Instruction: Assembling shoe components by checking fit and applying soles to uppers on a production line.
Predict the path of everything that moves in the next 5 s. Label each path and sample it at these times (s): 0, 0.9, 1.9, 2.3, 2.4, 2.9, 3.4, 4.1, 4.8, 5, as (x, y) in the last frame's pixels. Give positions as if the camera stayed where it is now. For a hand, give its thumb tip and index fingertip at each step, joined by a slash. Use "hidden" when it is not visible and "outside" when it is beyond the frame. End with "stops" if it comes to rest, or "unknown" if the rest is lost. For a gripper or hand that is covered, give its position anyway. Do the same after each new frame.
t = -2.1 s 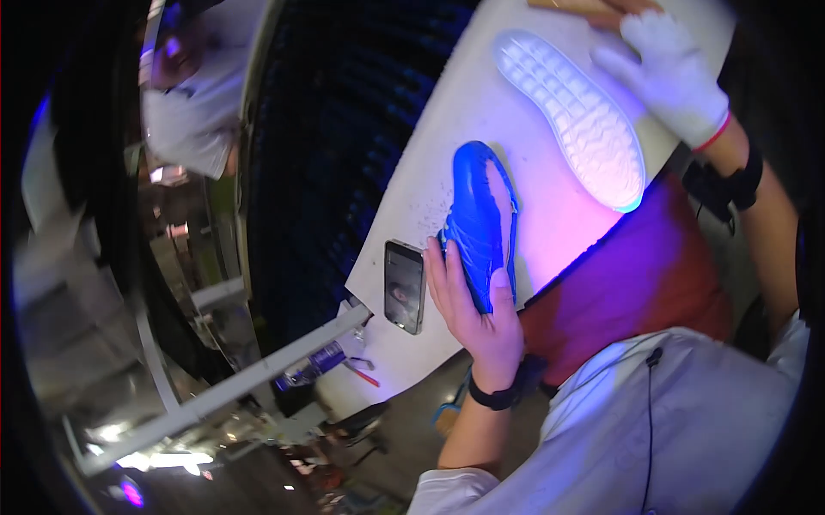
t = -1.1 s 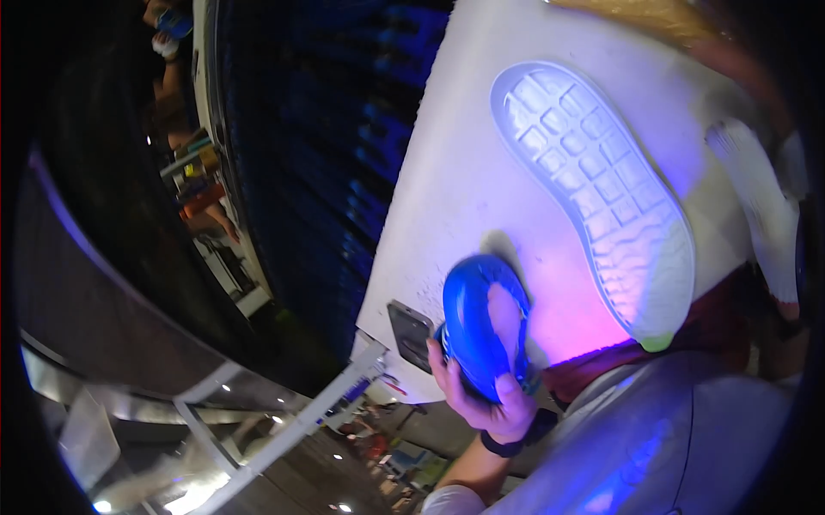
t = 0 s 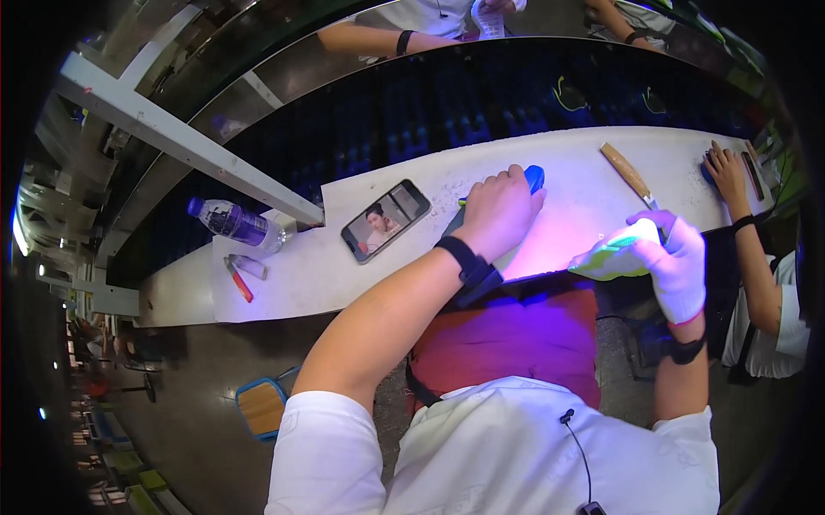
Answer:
blue shoe upper on last: (516, 193) (532, 242) (517, 257) (478, 266) (473, 269) (452, 275) (453, 280) (553, 259) (588, 255) (577, 253)
white and lime shoe sole: (616, 254) (552, 288) (522, 303) (469, 313) (465, 313) (451, 311) (467, 312) (576, 297) (601, 284) (588, 278)
left hand: (545, 198)/(521, 186) (528, 303)/(523, 290) (505, 313)/(494, 271) (481, 345)/(460, 281) (482, 354)/(460, 283) (445, 326)/(420, 260) (453, 324)/(431, 266) (567, 316)/(551, 293) (566, 300)/(561, 272) (558, 294)/(556, 255)
right hand: (643, 244)/(644, 229) (562, 299)/(573, 282) (513, 325)/(544, 305) (492, 315)/(506, 293) (490, 318)/(507, 295) (473, 306)/(492, 281) (471, 308)/(483, 299) (559, 330)/(578, 262) (610, 305)/(623, 265) (608, 288)/(612, 258)

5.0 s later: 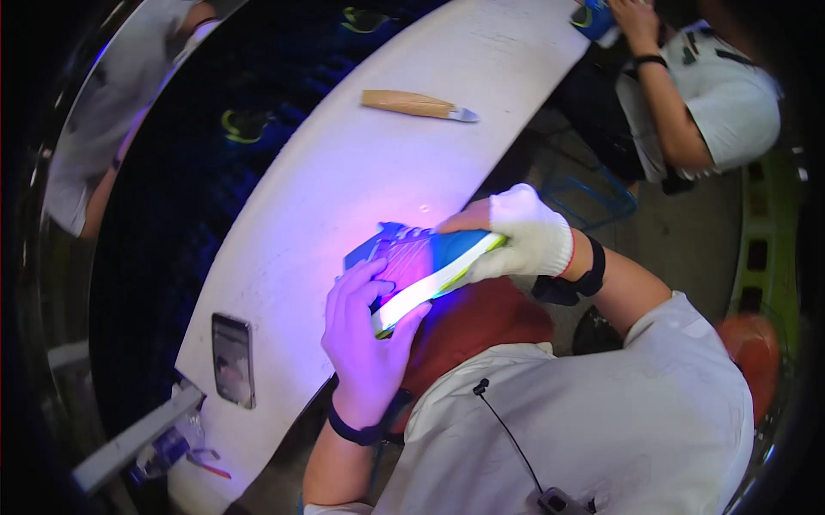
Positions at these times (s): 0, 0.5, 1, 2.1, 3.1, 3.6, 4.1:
blue shoe upper on last: (406, 261) (320, 316) (292, 296) (338, 339) hidden hidden hidden
white and lime shoe sole: (436, 283) (354, 277) (362, 321) (397, 362) hidden hidden hidden
blue shoe upper on last: (245, 125) (245, 125) (245, 125) (245, 125) (217, 159) (287, 271) (302, 249)
left hand: (419, 313)/(385, 285) (386, 329)/(304, 277) (339, 294)/(287, 262) (389, 410)/(282, 384) (234, 132)/(218, 171) (274, 246)/(303, 224) (350, 226)/(319, 225)
right hand: (468, 272)/(451, 230) (336, 340)/(284, 262) (242, 266)/(249, 261) (421, 241)/(376, 254) outside unknown

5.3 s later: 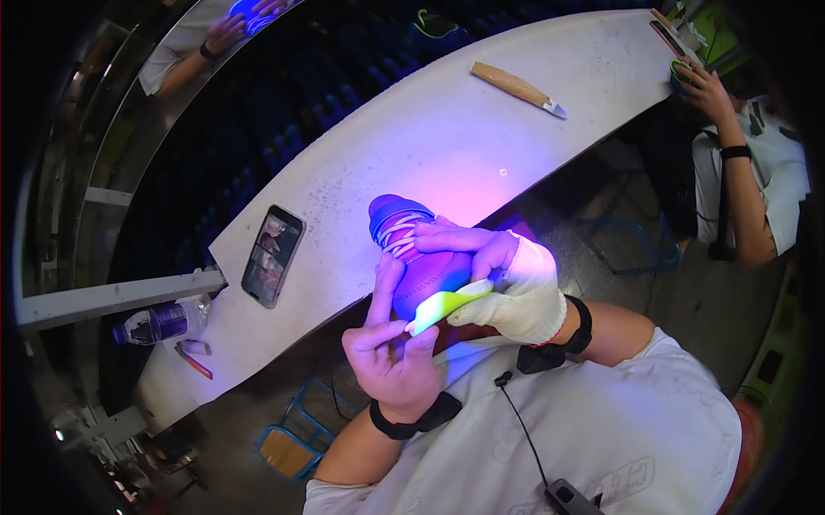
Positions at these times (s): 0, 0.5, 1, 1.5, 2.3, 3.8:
blue shoe upper on last: (419, 257) (427, 221) (387, 223) (338, 269) (398, 236) (338, 214)
white and lime shoe sole: (449, 305) (404, 314) (383, 331) (392, 318) (488, 274) (404, 238)
left hand: (435, 329)/(393, 321) (343, 317)/(357, 288) (392, 345)/(346, 313) (386, 330)/(330, 279) (484, 283)/(447, 275) (400, 234)/(359, 203)
right hand: (454, 319)/(479, 284) (421, 314)/(434, 274) (402, 311)/(416, 266) (395, 306)/(404, 296) (469, 309)/(458, 234) (334, 143)/(334, 159)

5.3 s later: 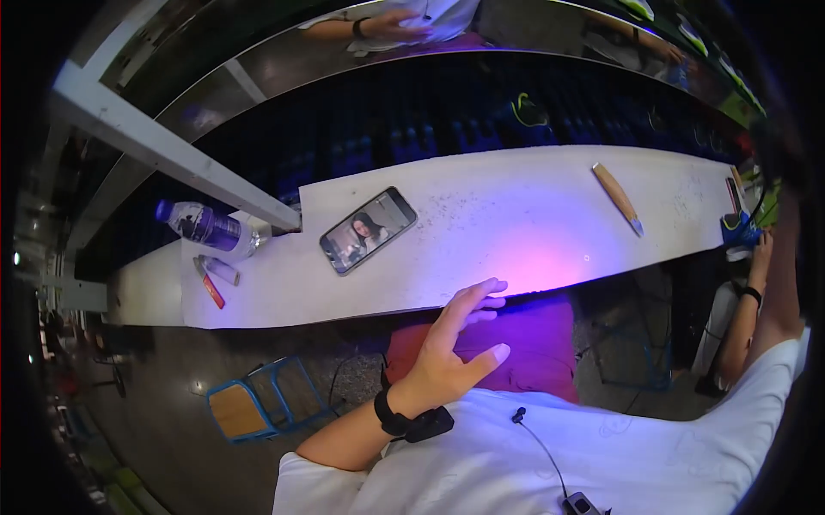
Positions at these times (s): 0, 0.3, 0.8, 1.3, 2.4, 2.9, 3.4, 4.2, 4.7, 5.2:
blue shoe upper on last: (528, 115) (528, 115) (500, 111) (522, 185) (490, 236) (490, 241) stops
keys with red loop keychain: hidden hidden hidden hidden hidden hidden (635, 4) (544, 324) (345, 305) (326, 304)
left hand: (505, 354)/(485, 276) (453, 336)/(427, 295) (514, 110)/(492, 114) (487, 188)/(499, 194) (486, 286)/(486, 258) (481, 291)/(483, 270) (471, 284)/(468, 251) (502, 320)/(499, 289) (309, 294)/(322, 282) (272, 287)/(274, 285)

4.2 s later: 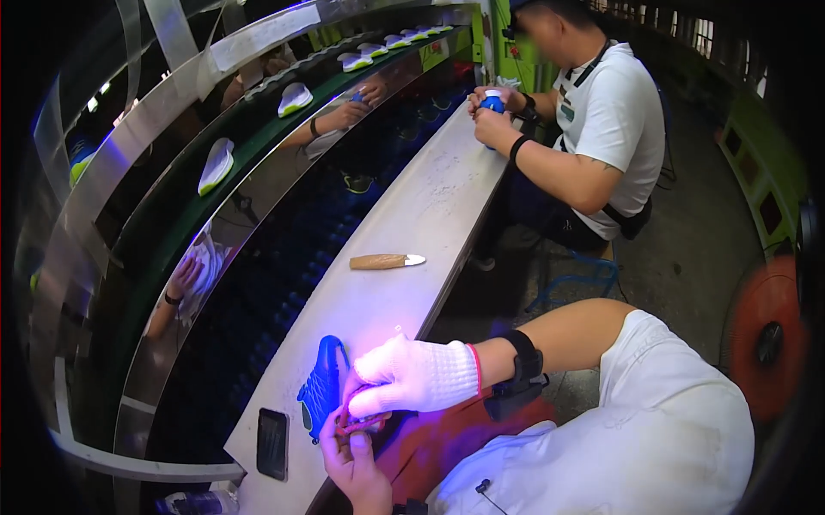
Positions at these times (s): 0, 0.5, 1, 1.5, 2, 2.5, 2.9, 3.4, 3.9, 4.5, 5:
blue shoe upper on last: (324, 386) (324, 386) (324, 386) (324, 386) (324, 386) (324, 386) (318, 390) (322, 400) (328, 394) (330, 399) (346, 410)
white and lime shoe sole: (217, 165) (217, 165) (217, 165) (217, 165) (217, 165) (222, 187) (229, 209) (242, 244) (395, 330) (369, 411) (379, 429)
keys with red loop keychain: (361, 418) (290, 494) (288, 501) (287, 507) (286, 512) (273, 507) stops
left hand: (361, 432)/(348, 412) (267, 500)/(268, 488) (256, 511)/(259, 510) (261, 504)/(262, 504) (266, 499)/(251, 496) (275, 476)/(259, 463) (354, 349)/(337, 351) (358, 403)/(319, 385) (356, 394)/(321, 383) (362, 433)/(349, 427) (383, 450)/(358, 451)
right hand: (357, 412)/(357, 408) (358, 336)/(360, 335) (373, 329)/(373, 324) (376, 332)/(374, 324) (360, 317)/(363, 312) (191, 209)/(196, 206) (188, 201)/(195, 199) (258, 266)/(245, 249) (396, 328)/(395, 314) (372, 416)/(373, 396) (383, 438)/(389, 414)

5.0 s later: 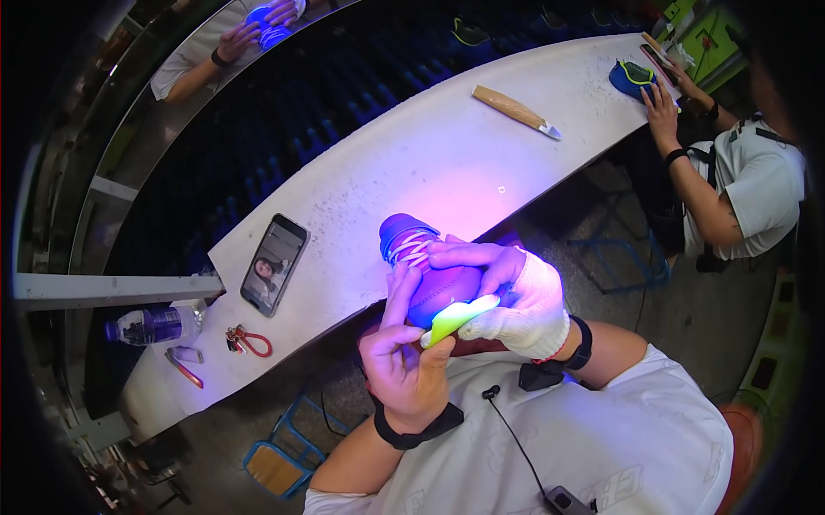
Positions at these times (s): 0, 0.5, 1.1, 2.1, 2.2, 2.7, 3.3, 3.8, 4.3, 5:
blue shoe upper on last: (429, 273) (428, 276) (382, 289) (366, 304) (371, 302) (455, 246) (463, 254) (497, 232) (398, 247) (370, 227)
white and lime shoe sole: (460, 317) (460, 323) (384, 344) (389, 331) (400, 326) (515, 276) (507, 302) (527, 262) (459, 223) (420, 253)
left hand: (453, 346)/(410, 330) (450, 345)/(415, 314) (394, 365)/(358, 311) (386, 341)/(332, 293) (390, 338)/(334, 291) (470, 311)/(460, 263) (498, 305)/(462, 298) (489, 279)/(476, 256) (436, 275)/(403, 192) (412, 241)/(363, 211)
right hand: (461, 332)/(482, 302) (453, 344)/(481, 306) (419, 326)/(417, 297) (397, 322)/(401, 311) (397, 323)/(411, 311) (496, 338)/(491, 246) (488, 343)/(477, 271) (542, 268)/(532, 222) (503, 189)/(461, 175) (345, 176)/(343, 180)

